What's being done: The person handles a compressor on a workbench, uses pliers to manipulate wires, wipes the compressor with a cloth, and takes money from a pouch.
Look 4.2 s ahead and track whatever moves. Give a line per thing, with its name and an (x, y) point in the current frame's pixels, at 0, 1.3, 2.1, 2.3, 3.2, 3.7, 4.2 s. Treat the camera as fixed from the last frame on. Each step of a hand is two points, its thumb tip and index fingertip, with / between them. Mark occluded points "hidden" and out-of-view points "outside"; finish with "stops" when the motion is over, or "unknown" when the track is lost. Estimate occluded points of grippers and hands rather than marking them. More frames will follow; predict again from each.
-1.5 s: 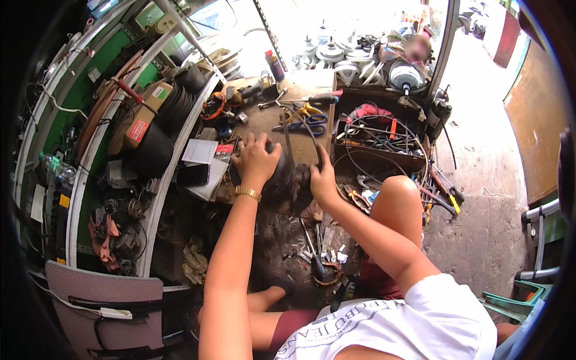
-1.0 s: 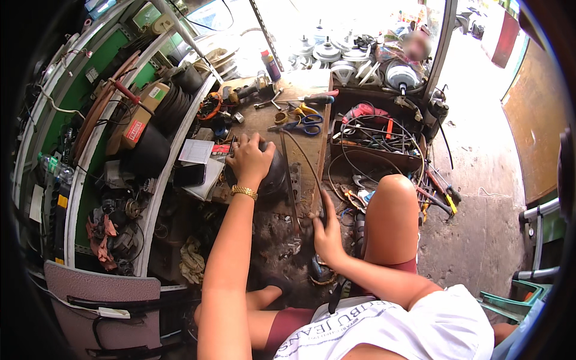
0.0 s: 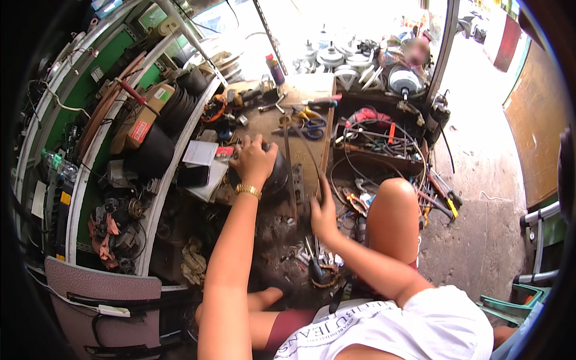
black dome-shaped compressor: (271, 174) (272, 185) (278, 185) (276, 183) (280, 177) (278, 179) hidden
hacksaw with cloth-wrapped handle: (304, 169) (419, 142) (331, 224) (315, 221) (311, 219) (305, 220) (276, 218)
left hand: (273, 144)/(262, 143) (276, 167)/(277, 157) (288, 164)/(280, 153) (291, 170)/(290, 155) (293, 160)/(285, 146) (291, 161)/(285, 146) unknown
right hand: (315, 203)/(323, 177) (419, 167)/(424, 138) (387, 233)/(398, 218) (365, 233)/(375, 219) (348, 239)/(357, 228) (330, 242)/(342, 232) (301, 239)/(312, 229)

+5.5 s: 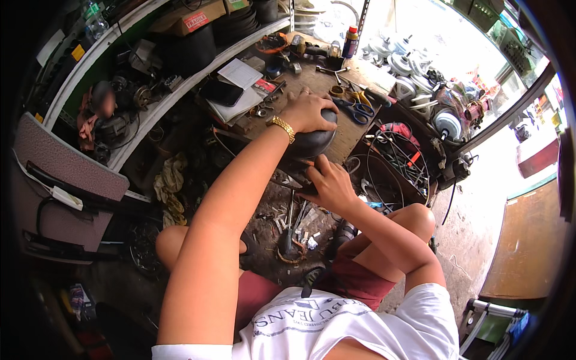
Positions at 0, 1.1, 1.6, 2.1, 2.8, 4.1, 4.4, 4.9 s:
black dome-shaped compressor: (311, 137) (310, 135) (307, 136) (307, 135) (312, 137) (295, 123) stops
hacksaw with cloth-wrapped handle: (281, 168) (276, 167) (292, 188) (304, 192) (280, 165) (419, 127) (417, 125) (405, 129)
left hand: (333, 129)/(333, 112) (330, 127)/(332, 111) (327, 126)/(329, 111) (326, 126)/(328, 111) (331, 124)/(332, 107) (282, 125)/(279, 90) stops
right hand: (300, 196)/(312, 174) (295, 205)/(308, 178) (308, 228)/(323, 212) (318, 228)/(330, 207) (297, 201)/(309, 183) (444, 157)/(439, 155) (442, 154)/(437, 152) (436, 153)/(429, 153)

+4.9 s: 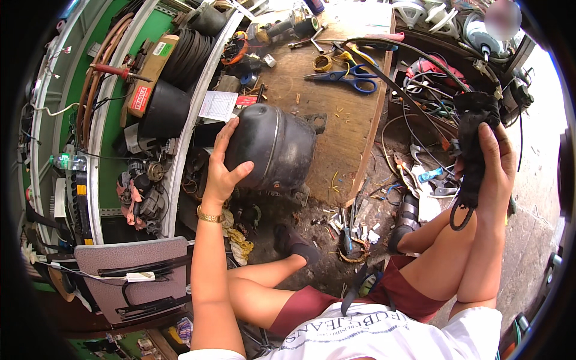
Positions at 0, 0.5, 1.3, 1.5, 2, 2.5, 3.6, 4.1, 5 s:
black dome-shaped compressor: (273, 149) (270, 151) (291, 165) (291, 166) (289, 163) (288, 168) (270, 175) (252, 193) (252, 193)
hacksaw with cloth-wrapped handle: (421, 93) (404, 88) (355, 133) (351, 133) (340, 129) (328, 109) (353, 87) (342, 87) (358, 76)
left hand: (252, 165)/(238, 120) (260, 166)/(242, 120) (294, 176)/(277, 127) (295, 176)/(277, 126) (297, 147)/(271, 113) (304, 143)/(276, 108) (294, 149)/(279, 122) (60, 204)/(55, 213) (44, 190)/(51, 192)
right hand: (484, 123)/(473, 122) (474, 124)/(461, 119) (409, 145)/(404, 126) (405, 150)/(401, 129) (371, 153)/(374, 122) (355, 132)/(363, 105) (370, 102)/(381, 87) (371, 111)/(370, 98) (384, 106)/(380, 91)

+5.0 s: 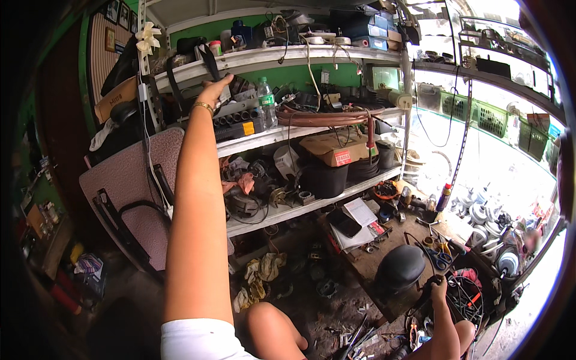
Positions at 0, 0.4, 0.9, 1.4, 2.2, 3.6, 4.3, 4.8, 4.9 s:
hacksaw with cloth-wrapped handle: (426, 257) (421, 259) (418, 254) (420, 278) stops
black zippered pouch with strap: (191, 49) (185, 35) (144, 29) outside (282, 307) (262, 313) (292, 318) (305, 327) (306, 329)
left hand: (218, 65)/(205, 72) (178, 13)/(168, 23) outside outside (279, 323)/(269, 285) (323, 336)/(329, 333) (249, 315)/(246, 311) (284, 343)/(271, 326) (282, 345)/(271, 328)
right hand: (426, 281)/(429, 272) (423, 284)/(426, 274) (423, 281)/(431, 272) (307, 283)/(321, 244) (315, 312)/(311, 307) (309, 339)/(314, 315) (329, 328)/(331, 311) (334, 336)/(321, 310) (332, 343)/(319, 309)

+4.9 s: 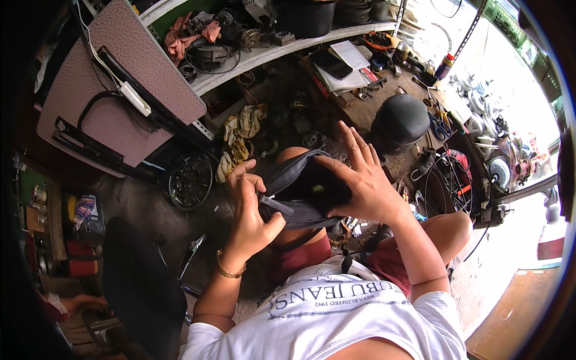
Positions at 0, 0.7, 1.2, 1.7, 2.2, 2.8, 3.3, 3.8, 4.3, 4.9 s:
black zippered pouch with strap: (304, 190) (294, 200) (285, 189) (286, 184) (279, 182) (286, 171) (280, 173) (270, 166) (268, 175) (283, 166)
left hand: (277, 210)/(261, 187) (269, 219)/(254, 201) (285, 211)/(274, 194) (272, 197)/(271, 196) (277, 198)/(276, 194) (242, 167)/(239, 169) (257, 186)/(261, 188) (235, 171)/(241, 166) (266, 189)/(258, 167) (273, 191)/(254, 176)
right hand: (336, 207)/(318, 157) (329, 222)/(312, 179) (316, 213)/(299, 198) (298, 198)/(281, 187) (282, 194)/(276, 186) (328, 177)/(303, 161) (314, 172)/(293, 162) (306, 191)/(298, 180) (299, 215)/(292, 188) (310, 129)/(308, 119)

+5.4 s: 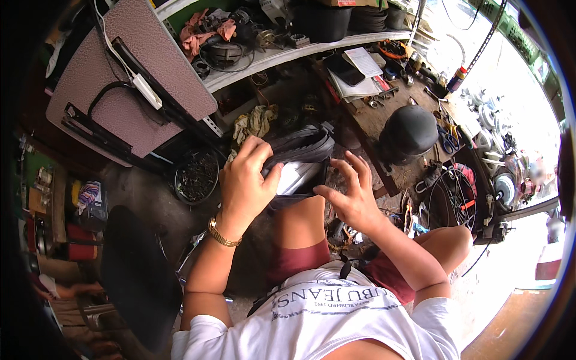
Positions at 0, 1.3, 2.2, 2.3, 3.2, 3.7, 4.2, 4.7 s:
black zippered pouch with strap: (297, 162) (299, 164) (293, 173) (292, 172) (295, 176) (247, 64) hidden hidden
small clear sleeve with money: (295, 177) (346, 172) (346, 171) (344, 169) (341, 175) (366, 170) (419, 197) (513, 272)
left hand: (281, 165)/(270, 158) (293, 170)/(283, 157) (321, 147)/(314, 123) (321, 148)/(314, 122) (309, 132)/(322, 120) (233, 18)/(246, 1) unknown
right hand: (331, 194)/(318, 186) (368, 154)/(368, 155) (335, 147)/(335, 116) (332, 146)/(329, 116) (339, 165)/(328, 157) (355, 151)/(355, 136) (420, 180)/(422, 170) (511, 278)/(515, 273)

